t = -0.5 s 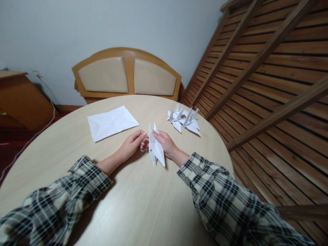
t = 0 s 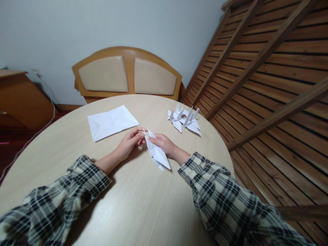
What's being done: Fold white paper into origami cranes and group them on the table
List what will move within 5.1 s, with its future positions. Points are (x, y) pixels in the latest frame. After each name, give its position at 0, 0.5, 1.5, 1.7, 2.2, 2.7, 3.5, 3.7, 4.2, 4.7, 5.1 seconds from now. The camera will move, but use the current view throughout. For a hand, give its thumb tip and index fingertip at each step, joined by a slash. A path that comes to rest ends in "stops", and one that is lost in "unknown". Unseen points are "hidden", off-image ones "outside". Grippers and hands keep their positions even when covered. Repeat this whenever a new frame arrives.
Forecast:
white origami crane: (156, 151) (157, 151) (156, 150) (157, 150) (157, 150) (156, 151) (156, 152) (156, 152) (155, 147) (149, 142) (151, 141)
left hand: (146, 135)/(147, 133) (147, 137)/(144, 136) (149, 137)/(146, 136) (149, 138)/(148, 136) (147, 136)/(144, 139) (149, 136)/(145, 143) (149, 138)/(146, 145) (150, 137)/(146, 144) (152, 140)/(149, 146) (147, 134)/(144, 140) (147, 133)/(143, 139)
right hand: (145, 139)/(144, 142) (145, 140)/(145, 143) (147, 134)/(147, 137) (148, 133)/(148, 136) (148, 133)/(149, 137) (147, 136)/(149, 138) (148, 136)/(151, 140) (148, 136)/(151, 140) (151, 129)/(154, 134) (148, 134)/(149, 136) (149, 132)/(150, 135)

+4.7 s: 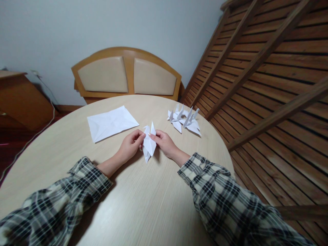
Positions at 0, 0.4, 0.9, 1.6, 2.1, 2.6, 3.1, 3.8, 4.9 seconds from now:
white origami crane: (149, 143) (151, 142) (152, 136) (152, 133) (152, 133) (152, 133) (148, 130) (152, 133) (153, 138)
right hand: (148, 135)/(149, 137) (149, 133)/(150, 136) (152, 130)/(154, 135) (150, 133)/(152, 140) (149, 134)/(152, 141) (149, 135)/(151, 142) (146, 139)/(149, 140) (154, 128)/(153, 133) (156, 127)/(157, 137)

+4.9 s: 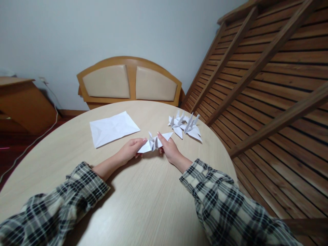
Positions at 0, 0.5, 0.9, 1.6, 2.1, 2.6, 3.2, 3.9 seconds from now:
white origami crane: (154, 143) (154, 144) (153, 144) (154, 141) (154, 142) (154, 142) (152, 138) (147, 137)
left hand: (148, 139)/(146, 150) (148, 140)/(146, 149) (147, 140)/(146, 149) (145, 138)/(145, 147) (146, 138)/(146, 146) (145, 139)/(144, 147) (139, 134)/(130, 143) (130, 127)/(126, 138)
right hand: (157, 132)/(158, 143) (158, 132)/(159, 142) (159, 131)/(159, 142) (161, 129)/(161, 140) (160, 130)/(160, 142) (161, 130)/(161, 141) (166, 128)/(162, 139) (160, 133)/(162, 143)

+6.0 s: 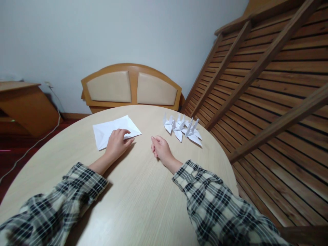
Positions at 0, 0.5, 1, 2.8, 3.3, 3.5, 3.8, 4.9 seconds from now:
creased white paper sheet: (116, 131) (116, 131) (117, 131) (145, 139) (145, 138) (144, 138) (143, 140) (141, 135)
left hand: (133, 139)/(130, 135) (127, 139)/(125, 132) (128, 138)/(126, 134) (130, 137)/(130, 134) (127, 139)/(129, 137) (127, 139)/(129, 136) (126, 138)/(127, 134) (132, 135)/(139, 137)
right hand: (150, 136)/(153, 144) (149, 138)/(152, 146) (148, 138)/(152, 146) (162, 143)/(156, 135) (162, 142)/(157, 134) (161, 141)/(157, 136) (160, 141)/(158, 136) unknown

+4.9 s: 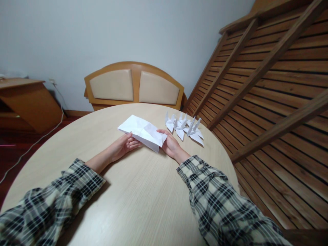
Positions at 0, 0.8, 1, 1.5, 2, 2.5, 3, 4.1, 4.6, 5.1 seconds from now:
creased white paper sheet: (143, 132) (132, 135) (136, 139) (140, 146) (141, 146) (141, 150) (141, 153) (140, 141) (140, 139) (133, 131)
left hand: (133, 132)/(140, 134) (133, 134)/(133, 131) (136, 137)/(136, 133) (141, 144)/(141, 139) (142, 143)/(141, 145) (143, 147)/(142, 149) (144, 150)/(144, 150) (138, 138)/(139, 138) (140, 140)/(140, 143) (135, 134)/(135, 136)

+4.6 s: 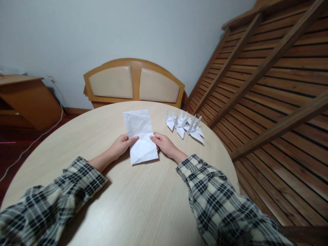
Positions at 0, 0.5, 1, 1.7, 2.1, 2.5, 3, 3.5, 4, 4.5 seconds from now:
creased white paper sheet: (140, 137) (134, 129) (134, 128) (138, 124) (141, 123) (149, 132) (149, 135) (148, 129) (146, 126) (141, 124)
left hand: (140, 138)/(141, 141) (135, 132)/(135, 134) (138, 135)/(135, 128) (142, 140)/(138, 137) (138, 135)/(135, 142) (144, 143)/(137, 151) (142, 142)/(140, 147) unknown
right hand: (149, 136)/(151, 143) (147, 138)/(151, 144) (147, 138)/(150, 143) (148, 138)/(149, 140) (147, 142)/(147, 142) (150, 137)/(150, 137) (158, 128)/(157, 134) (156, 130)/(158, 135) (150, 133)/(151, 136) (158, 128)/(160, 132)

